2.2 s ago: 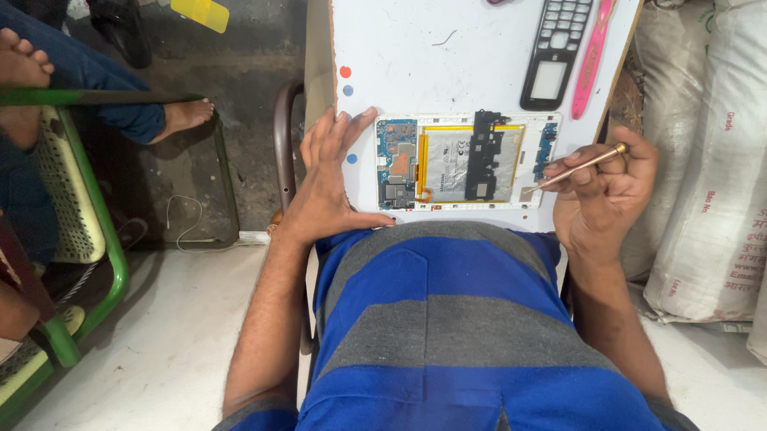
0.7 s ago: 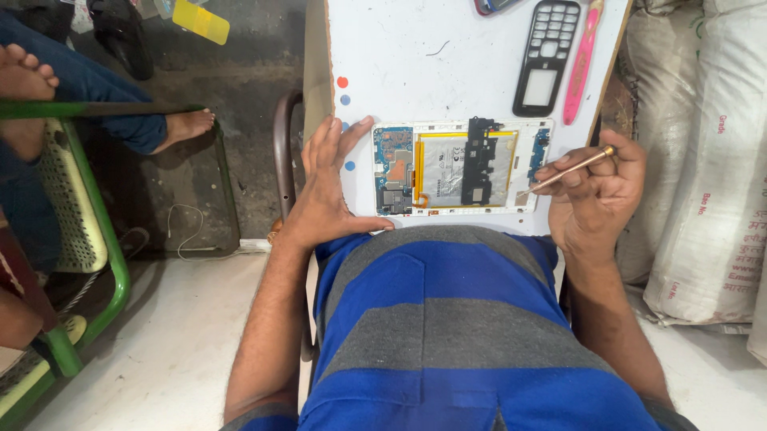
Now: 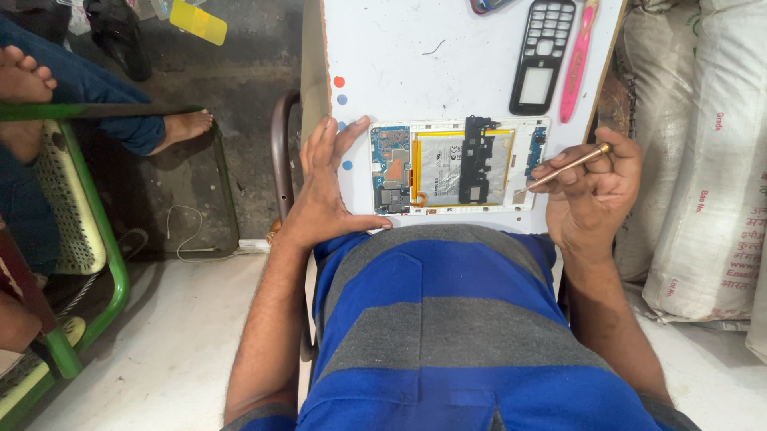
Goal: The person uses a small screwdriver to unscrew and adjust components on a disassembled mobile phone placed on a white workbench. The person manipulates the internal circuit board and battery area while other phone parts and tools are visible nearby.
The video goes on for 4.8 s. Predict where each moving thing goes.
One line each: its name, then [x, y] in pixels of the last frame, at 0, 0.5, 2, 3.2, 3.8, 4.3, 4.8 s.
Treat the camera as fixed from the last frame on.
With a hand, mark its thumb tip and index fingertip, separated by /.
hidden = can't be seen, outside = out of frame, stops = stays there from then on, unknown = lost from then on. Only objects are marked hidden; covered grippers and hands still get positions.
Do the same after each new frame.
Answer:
small copper-colored screwdriver: [566, 169] [566, 169] [543, 151] [550, 161] [555, 166] [554, 162] [552, 155]
left hand: [392, 232]/[333, 120] [394, 231]/[334, 121] [388, 232]/[331, 138] [391, 235]/[345, 142] [398, 235]/[349, 129] stops
right hand: [568, 169]/[598, 136] [569, 168]/[599, 136] [550, 154]/[572, 125] [554, 165]/[579, 127] [562, 170]/[585, 126] [561, 166]/[583, 123] [557, 164]/[583, 116]

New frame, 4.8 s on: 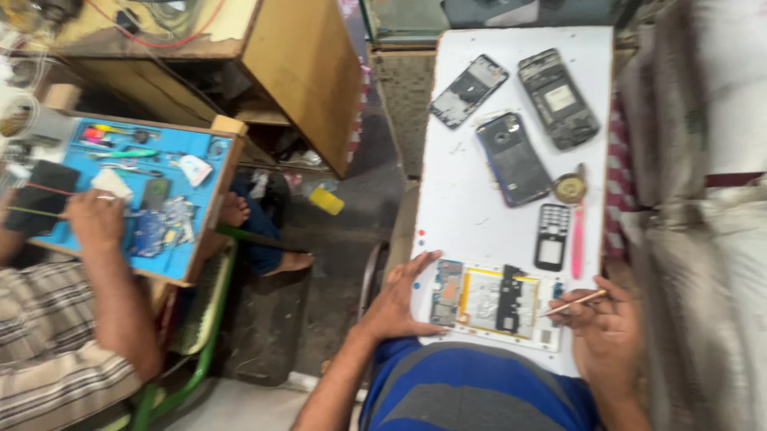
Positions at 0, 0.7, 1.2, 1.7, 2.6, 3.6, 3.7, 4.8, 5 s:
small copper-colored screwdriver: [573, 303] [598, 292] [587, 292] [577, 292] [558, 298] [578, 299] [575, 302] [593, 305] [622, 306]
left hand: [442, 336]/[426, 253] [452, 339]/[443, 251] [443, 338]/[430, 248] [440, 330]/[430, 243] [438, 302]/[430, 251] outside outside [497, 287]/[505, 258] [498, 283]/[505, 260]
right hand: [577, 310]/[595, 279] [568, 305]/[583, 287] [540, 279]/[556, 263] [577, 296]/[597, 282] [559, 298]/[580, 273] [579, 300]/[600, 283] [579, 302]/[600, 281] [596, 306]/[619, 289] [626, 307]/[653, 297]

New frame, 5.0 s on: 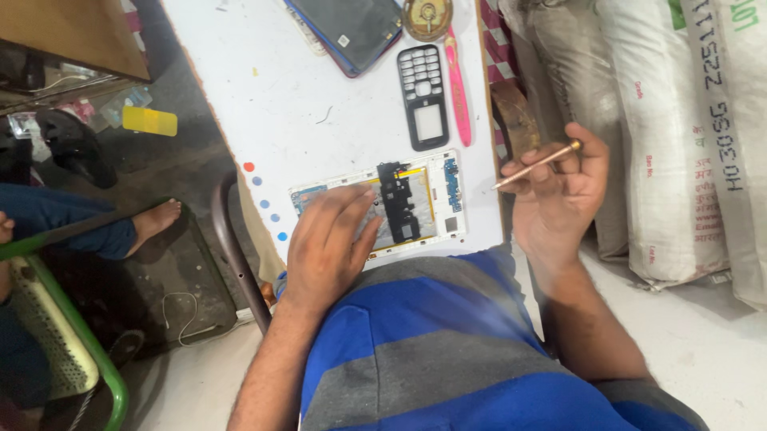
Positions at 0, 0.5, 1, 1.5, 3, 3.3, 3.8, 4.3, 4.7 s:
small copper-colored screwdriver: [536, 165] [524, 159] [516, 170] [511, 182] [511, 167] stops
black plastic inner cover: [398, 202] [398, 202] [398, 202] [398, 202] [406, 203] [420, 202] [442, 194] stops
left hand: [379, 220]/[370, 192] [370, 212]/[364, 187] [354, 216]/[360, 194] [387, 222]/[379, 193] [410, 249]/[385, 162] [420, 253]/[404, 160] [441, 248]/[436, 152] stops
right hand: [540, 169]/[569, 133] [526, 161]/[562, 132] [516, 174]/[553, 147] [508, 186]/[550, 162] [509, 171]/[547, 146] stops

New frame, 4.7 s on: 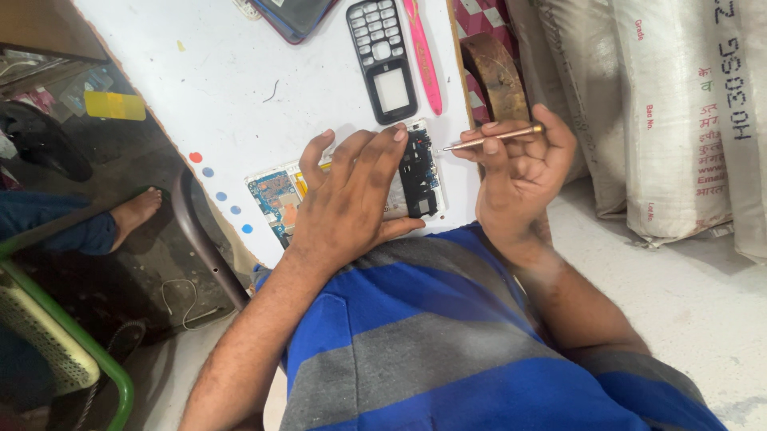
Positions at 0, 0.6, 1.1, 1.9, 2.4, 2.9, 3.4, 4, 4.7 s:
small copper-colored screwdriver: [494, 138] [493, 139] [486, 139] [476, 157] [465, 183] [434, 201] [435, 201] [442, 197] [472, 165]
black plastic inner cover: [418, 174] [385, 170] [375, 161] [370, 192] stops
left hand: [422, 232]/[398, 135] [400, 223]/[345, 125] [393, 215]/[320, 114] [382, 240]/[343, 159] [393, 238]/[372, 203] [395, 236]/[372, 214] [395, 228]/[375, 210] [384, 222]/[372, 215] [298, 162]/[290, 150]
right hand: [492, 141]/[536, 110] [490, 143]/[535, 111] [485, 146]/[532, 107] [476, 162]/[516, 121] [463, 188]/[506, 146] [435, 208]/[468, 167] [437, 210]/[468, 165] [443, 203]/[477, 161] [473, 169]/[510, 133]

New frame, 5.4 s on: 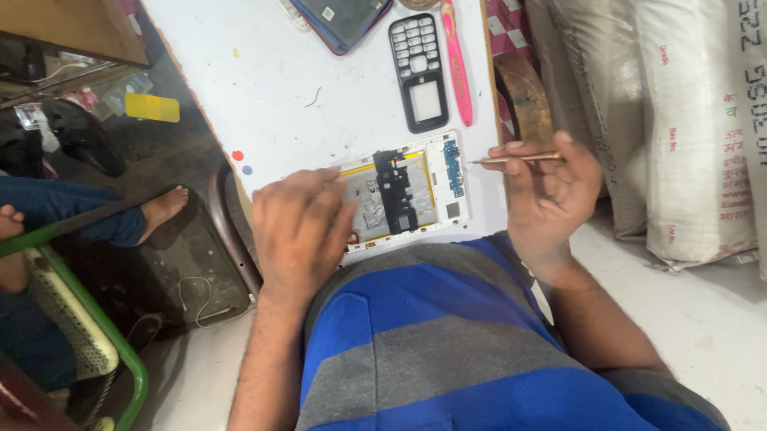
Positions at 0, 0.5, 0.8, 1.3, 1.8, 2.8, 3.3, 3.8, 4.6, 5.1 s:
small copper-colored screwdriver: [515, 158] [495, 154] [491, 153] [486, 153] [483, 156] [478, 160] [472, 159] [475, 157] [475, 148] [472, 149]
left hand: [351, 202]/[340, 182] [406, 231]/[391, 175] stops
right hand: [514, 162]/[559, 135] [489, 160]/[522, 142] [488, 160]/[516, 142] [481, 161]/[510, 141] [482, 160]/[509, 148] [476, 163]/[497, 152] [464, 159]/[476, 153] [461, 167]/[477, 150] [463, 148]/[478, 136] [459, 152]/[470, 138]

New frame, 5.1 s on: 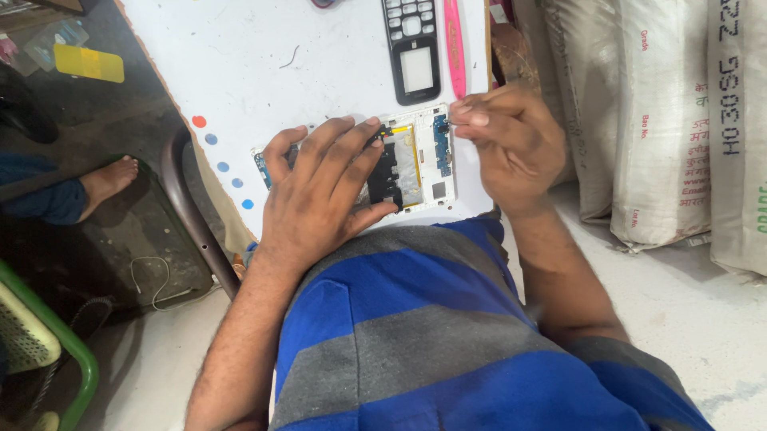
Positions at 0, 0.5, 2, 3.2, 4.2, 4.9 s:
small copper-colored screwdriver: [471, 121] [474, 123] [473, 126] [473, 127] [506, 118] [468, 169]
left hand: [394, 213]/[375, 147] [394, 213]/[375, 146] [402, 218]/[360, 134] [397, 213]/[358, 133] [400, 215]/[360, 139] [408, 193]/[398, 180]
right hand: [455, 125]/[471, 108] [468, 123]/[485, 107] [468, 126]/[481, 111] [459, 144]/[482, 118] [506, 119]/[561, 83] [472, 180]/[521, 132]

